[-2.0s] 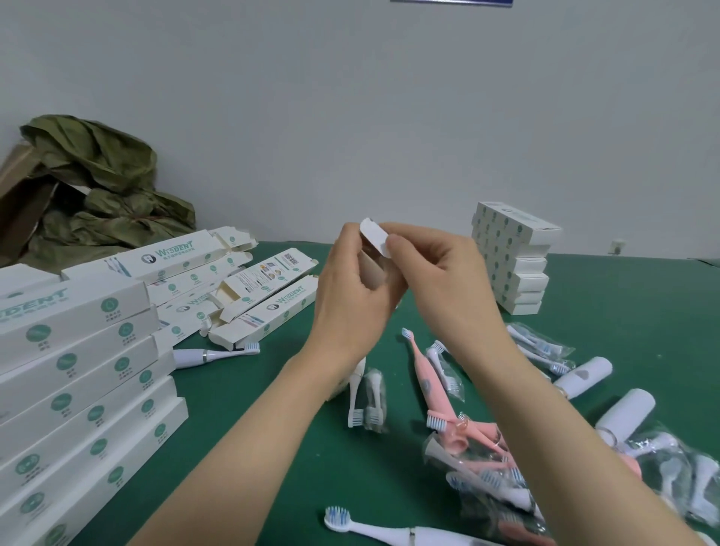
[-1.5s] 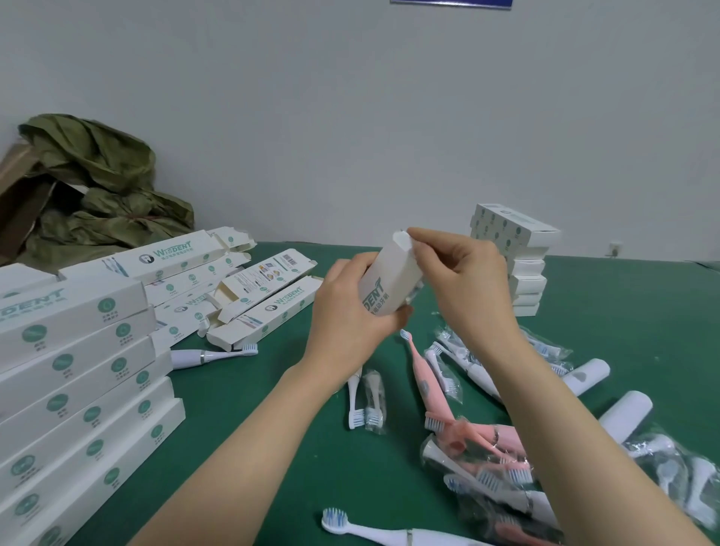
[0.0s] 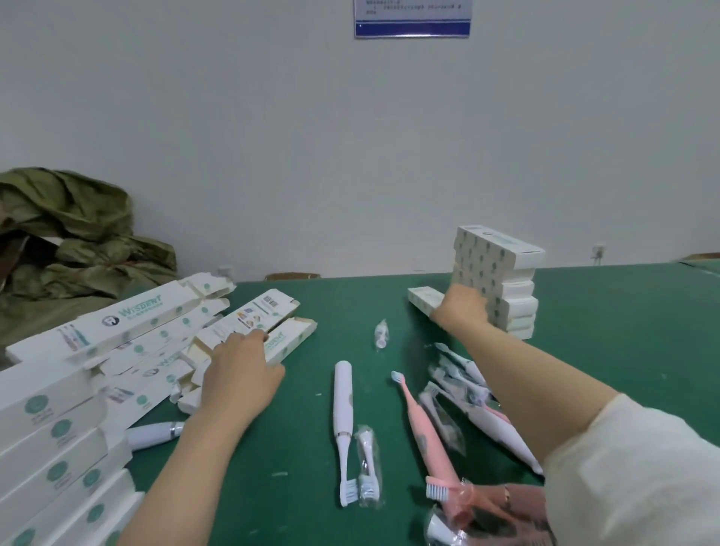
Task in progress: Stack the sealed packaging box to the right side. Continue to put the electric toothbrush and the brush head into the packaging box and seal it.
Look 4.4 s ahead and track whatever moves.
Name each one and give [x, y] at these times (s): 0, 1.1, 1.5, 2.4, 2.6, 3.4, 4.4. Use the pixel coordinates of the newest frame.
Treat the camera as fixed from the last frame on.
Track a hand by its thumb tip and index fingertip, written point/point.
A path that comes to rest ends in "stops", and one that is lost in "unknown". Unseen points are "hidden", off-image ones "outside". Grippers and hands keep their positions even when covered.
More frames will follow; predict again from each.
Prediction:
white toothbrush packaging box: [433, 304] [438, 349] stops
white toothbrush packaging box: [273, 344] [271, 368] [293, 375] [299, 327] [306, 307] [309, 304] [300, 320]
left hand: [276, 360]/[263, 334] [263, 391]/[242, 378] [279, 397]/[262, 378] [337, 311]/[304, 253] [329, 320]/[318, 276] [361, 309]/[317, 260] [370, 273]/[313, 247]
right hand: [446, 311]/[455, 301] [345, 361]/[345, 352] [335, 386]/[332, 382] [330, 354]/[316, 276] [352, 286]/[320, 259] [338, 293]/[321, 260] [374, 259]/[350, 261]

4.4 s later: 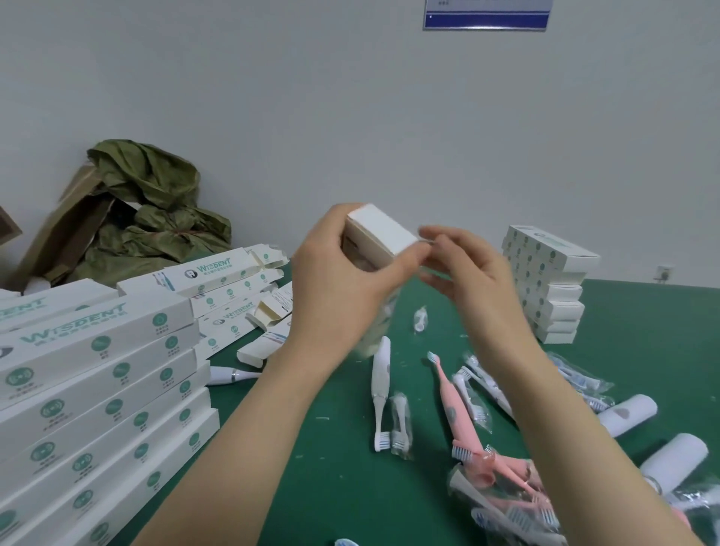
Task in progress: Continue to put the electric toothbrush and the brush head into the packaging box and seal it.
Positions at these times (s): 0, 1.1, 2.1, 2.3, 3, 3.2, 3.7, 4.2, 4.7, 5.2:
white toothbrush packaging box: [377, 270] [372, 305] [351, 311] [346, 323] [316, 297] [321, 300] [289, 335] [327, 314] [338, 302] [333, 296]
white electric toothbrush: [380, 384] [380, 384] [380, 384] [380, 384] [380, 384] [382, 384] [466, 236] [399, 278] hidden hidden
left hand: [435, 242]/[387, 217] [421, 306]/[423, 295] [408, 276]/[393, 272] [410, 310]/[394, 275] [353, 283]/[345, 265] [355, 285]/[346, 269] [354, 311]/[346, 286] [386, 304]/[379, 273] [381, 294]/[368, 260] [374, 289]/[363, 255]
right hand: [435, 235]/[412, 235] [443, 262]/[419, 281] [414, 271]/[393, 294] [413, 275]/[402, 306] [365, 323]/[385, 336] [373, 352]/[387, 351] [495, 219]/[494, 226] [412, 261]/[446, 234] [429, 273]/[424, 293] [419, 320]/[423, 325]

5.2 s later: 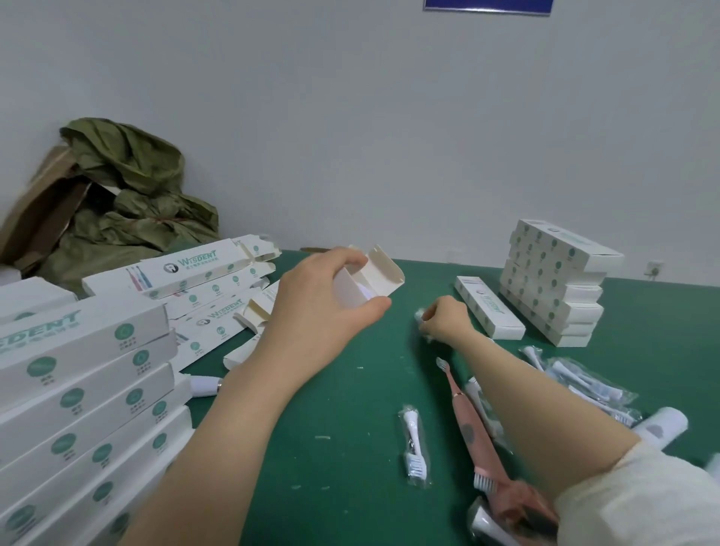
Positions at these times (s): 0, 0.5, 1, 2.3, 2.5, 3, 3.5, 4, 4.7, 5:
white toothbrush packaging box: [338, 302] [348, 320] [358, 331] [352, 311] [352, 314] [364, 316] [387, 320] [387, 319] [391, 312] [398, 311]
wrapped white brush head: [424, 323] [451, 255] [405, 277] hidden hidden hidden hidden hidden hidden hidden
wrapped white brush head: [414, 445] [414, 445] [414, 445] [414, 445] [391, 420] [416, 322] [414, 299] hidden hidden hidden
left hand: [385, 295]/[372, 254] [401, 311]/[386, 267] [412, 336]/[404, 287] [400, 322]/[374, 253] [401, 323]/[375, 254] [408, 332]/[388, 262] [432, 342]/[430, 283] [431, 336]/[408, 289] [435, 336]/[403, 248] [455, 345]/[415, 234]
right hand: [424, 323]/[428, 328] [435, 262]/[432, 245] [390, 289]/[420, 262] [383, 439]/[434, 425] [416, 441]/[427, 447] [437, 306]/[439, 312] [415, 284]/[396, 270] [401, 295]/[391, 293] [430, 286]/[424, 258] [442, 267]/[420, 279]

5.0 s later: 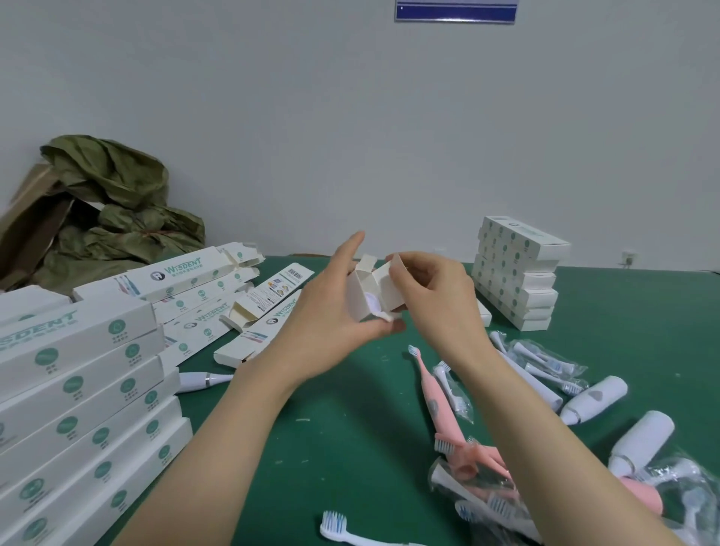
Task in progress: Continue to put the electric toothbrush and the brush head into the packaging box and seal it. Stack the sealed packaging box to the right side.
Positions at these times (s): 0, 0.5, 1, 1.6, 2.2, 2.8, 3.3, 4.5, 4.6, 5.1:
white toothbrush packaging box: [360, 298] [360, 308] [363, 308] [362, 297] [400, 338] [464, 261] [465, 285] [459, 291] stops
white toothbrush packaging box: [262, 332] [262, 332] [262, 332] [262, 332] [262, 332] [262, 332] [262, 332] [332, 298] [332, 294] [338, 293]
left hand: [409, 324]/[372, 230] [395, 338]/[361, 258] [416, 310]/[391, 246] [388, 312]/[371, 268] [408, 372]/[390, 305] [359, 360]/[349, 346] [361, 362]/[349, 349] [334, 332]/[314, 270] [334, 328]/[312, 271] [391, 265]/[369, 226]
right hand: [396, 258]/[379, 269] [391, 264]/[381, 244] [396, 256]/[382, 244] [380, 263]/[374, 245] [394, 369]/[405, 327] [456, 262]/[492, 264] [467, 308]/[501, 296] [337, 335]/[333, 265] [334, 334]/[333, 268] [331, 321]/[335, 272]

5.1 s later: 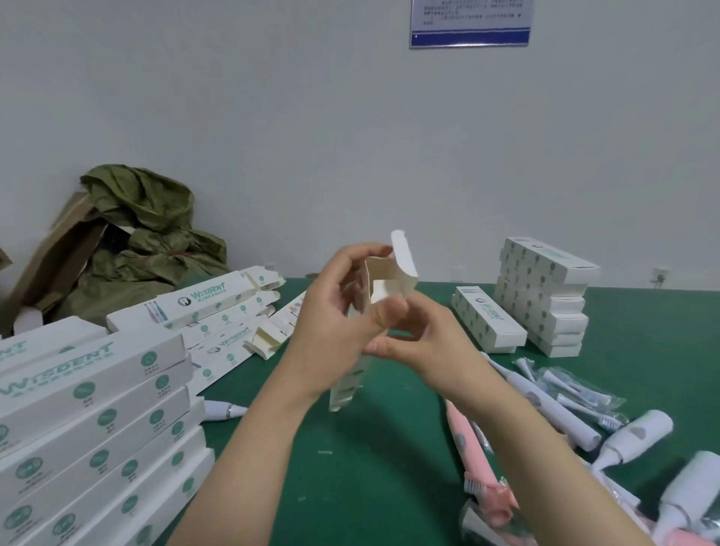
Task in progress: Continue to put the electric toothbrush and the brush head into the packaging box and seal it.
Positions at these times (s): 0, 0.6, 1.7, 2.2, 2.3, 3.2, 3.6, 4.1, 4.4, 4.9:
white toothbrush packaging box: [366, 321] [342, 318] [374, 296] [372, 321] [352, 332] [359, 344] [272, 355] [247, 371] [269, 371] [293, 356]
white electric toothbrush: [218, 411] [218, 411] [218, 411] [218, 411] [218, 411] hidden hidden [257, 412] [320, 417] [378, 364]
left hand: [422, 296]/[397, 254] [417, 307]/[384, 264] [363, 252]/[325, 214] [435, 343]/[419, 287] [430, 335]/[428, 282] [431, 309]/[414, 264] [318, 268]/[294, 252] [299, 284]/[279, 275] [321, 294]/[302, 280] [331, 281]/[308, 255]
right hand: [358, 347]/[361, 297] [395, 282]/[387, 243] [427, 312]/[421, 341] [418, 299]/[425, 296] [412, 291]/[407, 290] [435, 260]/[415, 284] [302, 411]/[309, 393] [283, 415]/[282, 414] [383, 425]/[380, 405] [387, 378]/[396, 382]

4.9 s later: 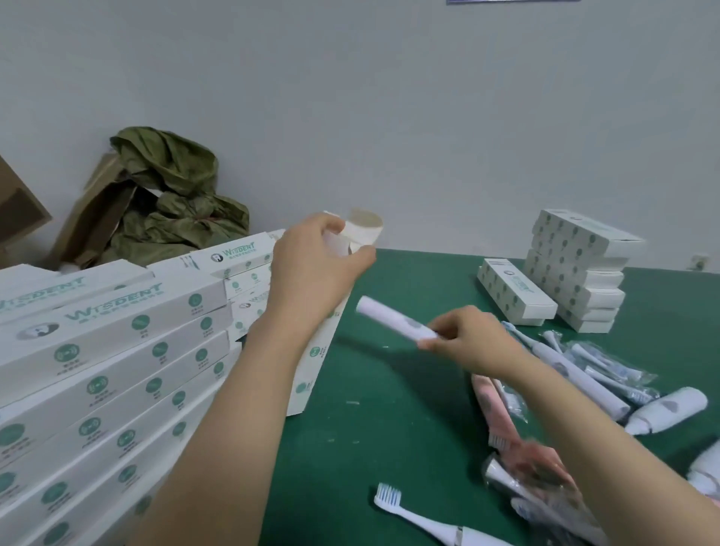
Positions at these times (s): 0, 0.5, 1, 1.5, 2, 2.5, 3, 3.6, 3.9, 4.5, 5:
white toothbrush packaging box: [323, 315] [331, 316] [386, 319] [373, 301] [381, 304] [374, 298] [386, 308] [391, 317] [380, 312] [437, 309] [438, 304]
white electric toothbrush: [407, 325] [559, 216] [468, 265] [422, 253] [431, 264] [419, 259] [440, 268] [451, 278] hidden hidden hidden
white electric toothbrush: [472, 538] [472, 538] [472, 538] [472, 538] [472, 538] outside outside [531, 485] stops
wrapped white brush head: [512, 400] [512, 400] [512, 400] [512, 400] [512, 400] [452, 446] [475, 424] [485, 403] [489, 394] stops
wrapped white brush head: hidden hidden hidden hidden outside outside [470, 499] [443, 390] [485, 282] [493, 254] [486, 260]
left hand: [368, 239]/[344, 213] [403, 295]/[391, 259] [450, 294]/[439, 258] [425, 243]/[399, 205] [435, 246]/[410, 212] [428, 237]/[400, 203] [445, 240]/[416, 202] [448, 258]/[424, 218] [440, 288]/[431, 246] [497, 320]/[476, 254] [496, 320]/[467, 241]
right hand: [415, 340]/[423, 344] [496, 232]/[501, 234] [469, 229]/[471, 223] [474, 360]/[478, 355] [453, 388]/[458, 370] outside/[380, 458] [446, 545]/[450, 448] [452, 398]/[441, 368] [486, 285]/[476, 289] [489, 271]/[511, 246] [487, 268]/[484, 251]

